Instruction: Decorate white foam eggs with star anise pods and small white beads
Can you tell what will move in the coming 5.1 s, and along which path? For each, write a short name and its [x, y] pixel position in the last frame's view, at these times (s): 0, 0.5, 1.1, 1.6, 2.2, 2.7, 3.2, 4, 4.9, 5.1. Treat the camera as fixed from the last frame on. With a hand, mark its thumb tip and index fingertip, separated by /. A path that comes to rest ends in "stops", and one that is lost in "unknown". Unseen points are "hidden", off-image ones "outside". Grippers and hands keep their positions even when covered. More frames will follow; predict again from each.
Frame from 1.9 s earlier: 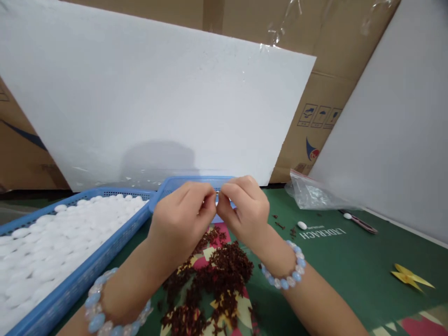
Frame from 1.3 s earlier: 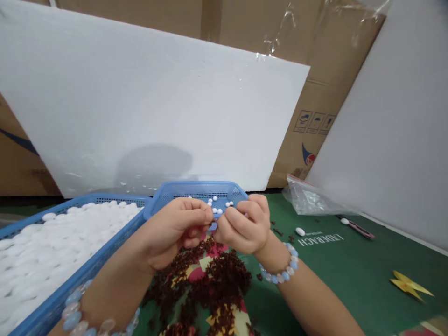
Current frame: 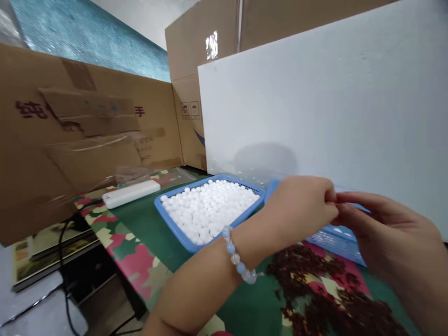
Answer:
white foam egg: hidden hidden hidden [268, 188] [361, 195] [361, 194] [364, 203] [361, 208] [369, 202] [368, 206]
small brown star anise piece: [337, 201] [355, 210] [376, 204] [387, 202] [419, 198] [397, 200] [389, 211] hidden hidden hidden
right hand: [335, 203]/[342, 195] [369, 196]/[369, 182] [401, 189]/[407, 180] [400, 187]/[408, 182] [418, 202]/[435, 189] [394, 213]/[420, 204] [389, 218]/[410, 208] [378, 232]/[394, 228] [378, 220]/[395, 220] [382, 219]/[405, 220]

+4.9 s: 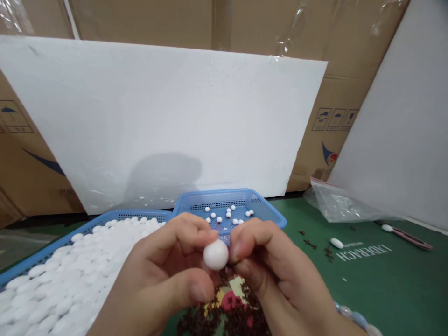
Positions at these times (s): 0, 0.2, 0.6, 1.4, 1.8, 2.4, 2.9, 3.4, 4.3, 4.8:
white foam egg: [216, 255] [218, 255] [219, 261] [220, 255] [229, 248] [224, 232] [225, 235] [225, 248] [242, 299] [227, 218]
small brown star anise piece: hidden hidden hidden [231, 254] [236, 247] [233, 232] [234, 235] [240, 242] [231, 236] [227, 233]
left hand: [218, 279]/[216, 248] [215, 259]/[213, 249] [219, 256]/[210, 263] [224, 257]/[211, 267] [228, 242]/[223, 257] [216, 228]/[224, 239] [223, 229]/[228, 236] [217, 246]/[217, 240] [226, 301]/[233, 296] [195, 238]/[184, 195]
right hand: [234, 258]/[237, 266] [236, 255]/[242, 267] [236, 264]/[246, 272] [227, 244]/[253, 254] [230, 238]/[232, 234] [232, 231]/[239, 230] [229, 238]/[237, 227] [234, 248]/[236, 228] unknown

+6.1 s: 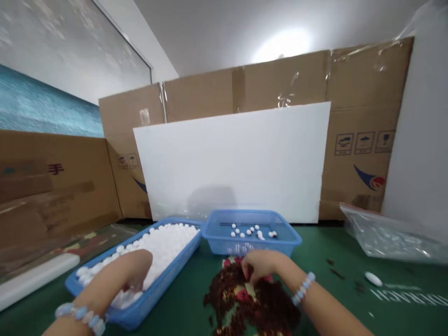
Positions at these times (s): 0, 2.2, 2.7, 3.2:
white foam egg: hidden hidden [215, 212] [240, 209]

